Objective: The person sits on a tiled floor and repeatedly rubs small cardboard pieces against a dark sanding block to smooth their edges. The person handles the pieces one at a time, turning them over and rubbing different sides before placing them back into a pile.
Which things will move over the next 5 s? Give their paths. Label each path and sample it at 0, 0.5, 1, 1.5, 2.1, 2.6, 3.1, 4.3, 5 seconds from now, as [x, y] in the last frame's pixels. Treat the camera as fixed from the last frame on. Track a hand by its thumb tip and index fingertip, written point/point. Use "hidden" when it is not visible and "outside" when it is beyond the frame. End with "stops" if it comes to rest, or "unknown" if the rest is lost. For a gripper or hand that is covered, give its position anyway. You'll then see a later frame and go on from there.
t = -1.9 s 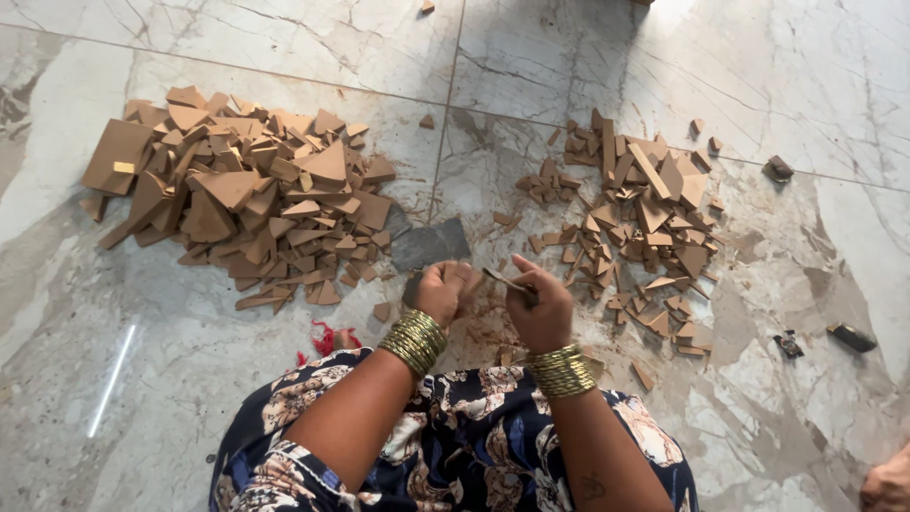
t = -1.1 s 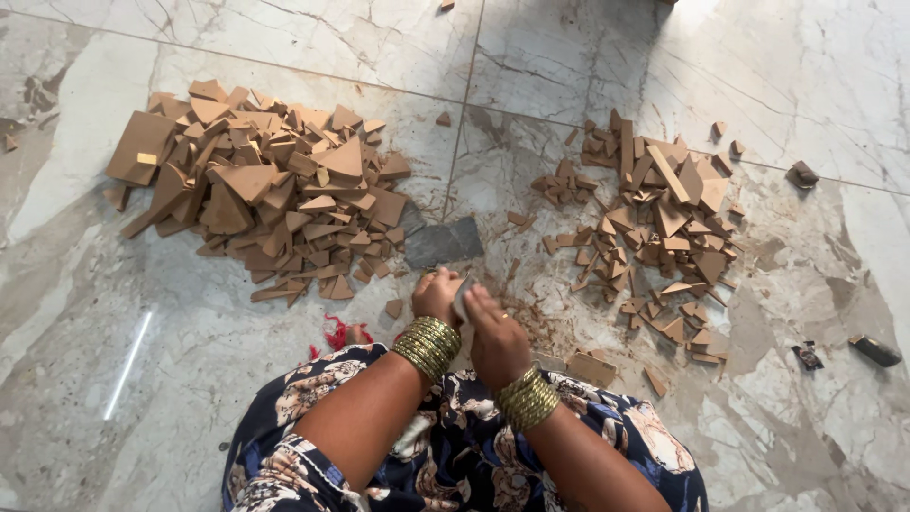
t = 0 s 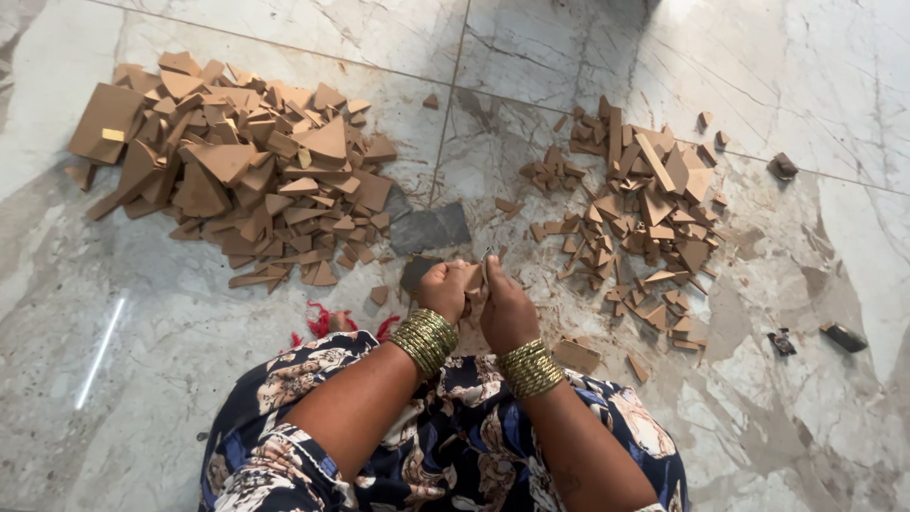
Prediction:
dark sanding block with yellow edge: [486, 277] [487, 287] [472, 281] [489, 277] [445, 296] [444, 294] [464, 284] [493, 267] [444, 292]
rounded triangular cardboard piece: [473, 279] [477, 284] [463, 270] [473, 275] [454, 257] [451, 260] [459, 268] [454, 258] [445, 270]
left hand: [457, 259]/[467, 266] [463, 262]/[470, 268] [452, 253]/[460, 260] [469, 260]/[462, 262] [432, 236]/[442, 240] [436, 246]/[439, 257] [446, 254]/[447, 265] [443, 246]/[432, 248] [431, 251]/[441, 253]
right hand: [489, 287]/[488, 253] [495, 291]/[493, 260] [471, 299]/[472, 286] [498, 296]/[495, 262] [460, 318]/[451, 287] [458, 311]/[455, 278] [477, 303]/[481, 269] [505, 285]/[501, 261] [463, 318]/[456, 278]

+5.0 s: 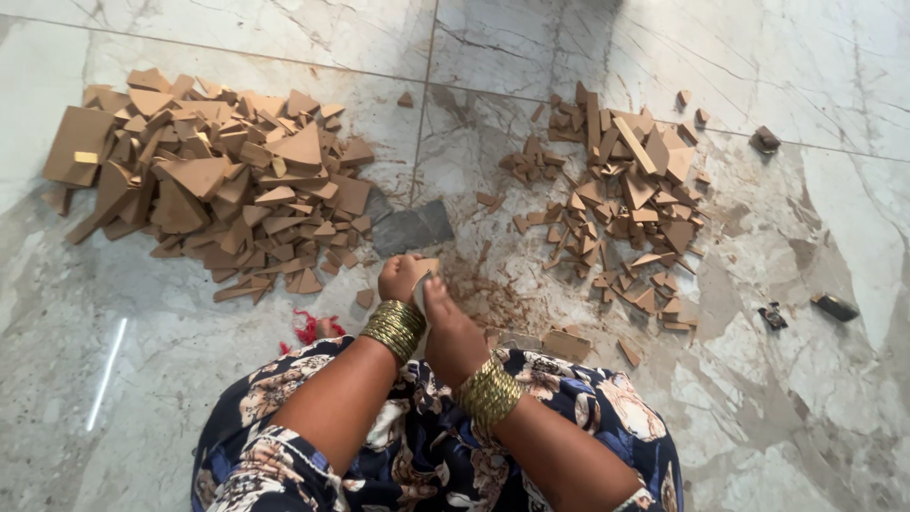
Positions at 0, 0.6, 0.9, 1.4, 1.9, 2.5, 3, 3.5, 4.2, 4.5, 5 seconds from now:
dark sanding block with yellow edge: [422, 292] hidden hidden hidden [462, 274] [462, 286] [472, 294] [470, 285] [490, 323] [433, 291] [453, 284]
rounded triangular cardboard piece: [427, 269] [432, 262] [451, 285] hidden hidden hidden [448, 281] [455, 268] [444, 296] hidden hidden
left hand: [411, 251]/[422, 253] [418, 244]/[451, 257] [434, 240]/[438, 234] [452, 257]/[445, 237] [452, 251]/[453, 274] [450, 255]/[454, 273] [438, 247]/[450, 261] [446, 275]/[460, 271] [418, 271]/[457, 278] [442, 264]/[481, 289] [440, 267]/[468, 274]
right hand: [443, 316]/[432, 277] [452, 317]/[432, 269] [470, 304]/[468, 261] [452, 310]/[460, 251] [463, 301]/[475, 250] [458, 307]/[468, 253] [462, 320]/[480, 260] [451, 304]/[459, 266] [473, 339]/[492, 296] [429, 327]/[432, 277] [462, 306]/[451, 269]

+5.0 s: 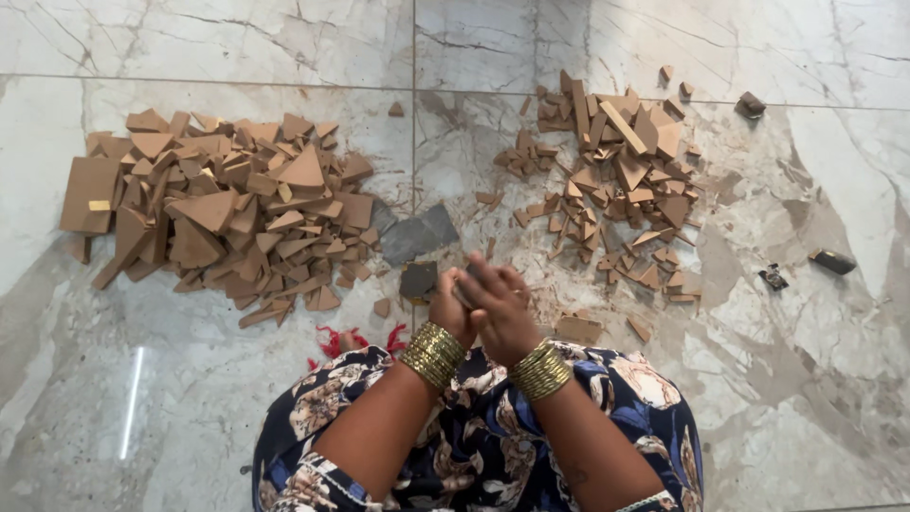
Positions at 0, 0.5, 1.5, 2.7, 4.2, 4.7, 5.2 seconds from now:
dark sanding block with yellow edge: [468, 289] [467, 281] [456, 279] hidden [582, 168] [575, 214] [523, 281]
small triangular cardboard piece: hidden hidden hidden hidden hidden [554, 206] [475, 268]
left hand: [452, 271]/[479, 275] [445, 275]/[474, 276] [433, 255]/[462, 257] [455, 249]/[491, 264] [460, 258]/[460, 252] [473, 255]/[474, 250] [484, 269]/[479, 246]
right hand: [479, 309]/[464, 274] [471, 301]/[462, 269] [462, 298]/[455, 265] [467, 291]/[459, 262] [576, 186]/[585, 153] [551, 221]/[573, 185] [497, 301]/[522, 252]

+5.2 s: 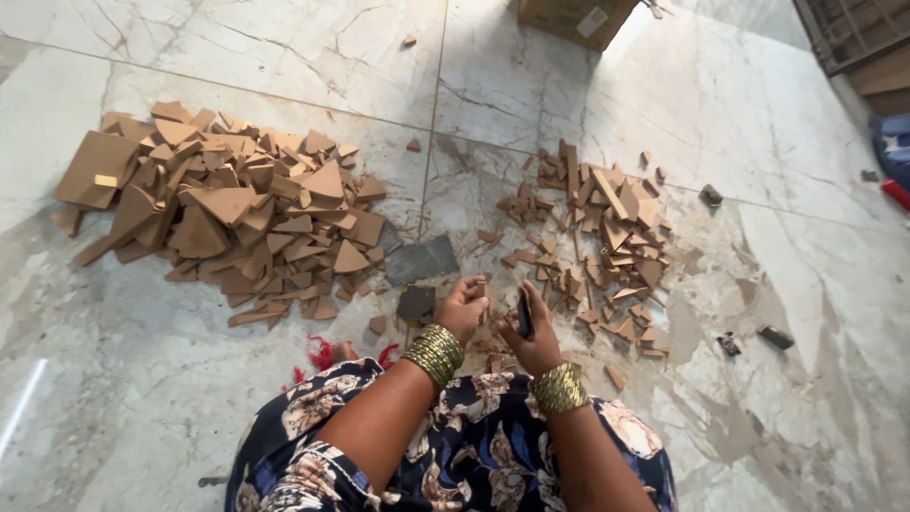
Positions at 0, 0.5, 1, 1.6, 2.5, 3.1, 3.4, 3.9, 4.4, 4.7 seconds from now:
dark sanding block with yellow edge: [525, 311] [482, 310] [474, 307] [478, 306] [474, 307] [467, 310] [472, 304] [475, 300] [490, 300] [471, 302]
small triangular cardboard piece: [481, 294] [473, 283] [457, 299] [465, 323] hidden hidden hidden hidden [454, 304] [457, 304]
left hand: [489, 296]/[486, 275] [459, 274]/[481, 276] [451, 278]/[468, 297] [461, 280]/[473, 316] [451, 282]/[479, 295] [468, 280]/[458, 279] [455, 291]/[468, 295] [448, 289]/[468, 289] [440, 287]/[455, 290] [447, 279]/[471, 288]
right hand: [499, 327]/[527, 284] [491, 330]/[486, 292] [483, 338]/[475, 289] [483, 340]/[476, 287] [477, 335]/[479, 282] [485, 311]/[481, 282] [491, 309]/[487, 276] [494, 299]/[485, 278] [508, 311]/[498, 279] [489, 305]/[475, 285]

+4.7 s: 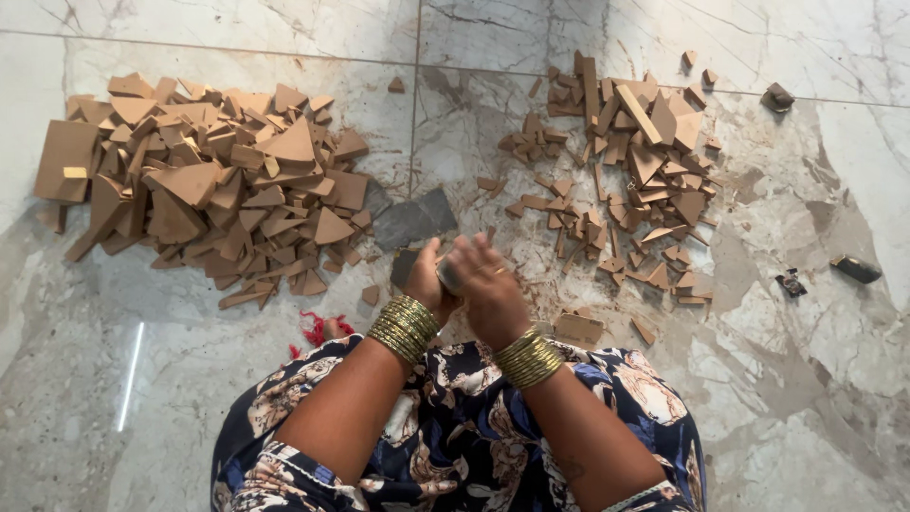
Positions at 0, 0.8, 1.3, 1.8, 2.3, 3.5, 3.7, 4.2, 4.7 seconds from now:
dark sanding block with yellow edge: [451, 272] [481, 265] [464, 283] [458, 271] [455, 274] [468, 275] [457, 285] [456, 277] [454, 271]
small triangular cardboard piece: [447, 269] [452, 270] [432, 255] [434, 264] hidden hidden [438, 263] hidden hidden
left hand: [432, 243]/[460, 250] [435, 239]/[462, 249] [405, 228]/[436, 231] [412, 236]/[436, 246] [421, 248]/[447, 247] [458, 246]/[457, 261] [423, 230]/[427, 248] [438, 245]/[481, 260] [413, 247]/[454, 256]
right hand: [472, 273]/[453, 252] [486, 294]/[472, 248] [469, 312]/[458, 262] [458, 296]/[446, 252] [452, 305]/[445, 255] [479, 309]/[472, 243] [471, 323]/[461, 252] [454, 307]/[456, 247] [459, 305]/[451, 249]

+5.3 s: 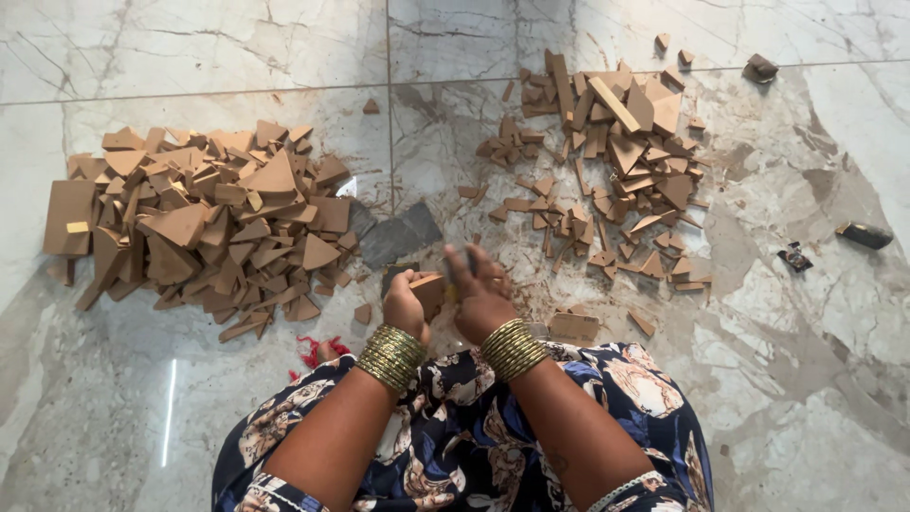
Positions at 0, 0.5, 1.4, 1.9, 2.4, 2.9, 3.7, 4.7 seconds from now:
dark sanding block with yellow edge: [461, 272] [458, 284] [455, 284] [454, 290] [453, 273] [440, 271] [435, 277] [414, 304]
small triangular cardboard piece: [428, 292] [435, 289] [434, 288] [426, 280] [426, 280] hidden hidden [417, 267]
left hand: [405, 270]/[432, 274] [411, 267]/[411, 245] [398, 269]/[409, 249] [389, 256]/[408, 247] [403, 243]/[438, 265] [428, 265]/[446, 266] [427, 264]/[444, 270] [393, 249]/[405, 251]
right hand: [453, 292]/[446, 244] [469, 318]/[457, 255] [462, 309]/[444, 254] [464, 325]/[450, 269] [442, 286]/[445, 241] [445, 280]/[441, 247] [444, 283]/[441, 256] [415, 321]/[413, 282]

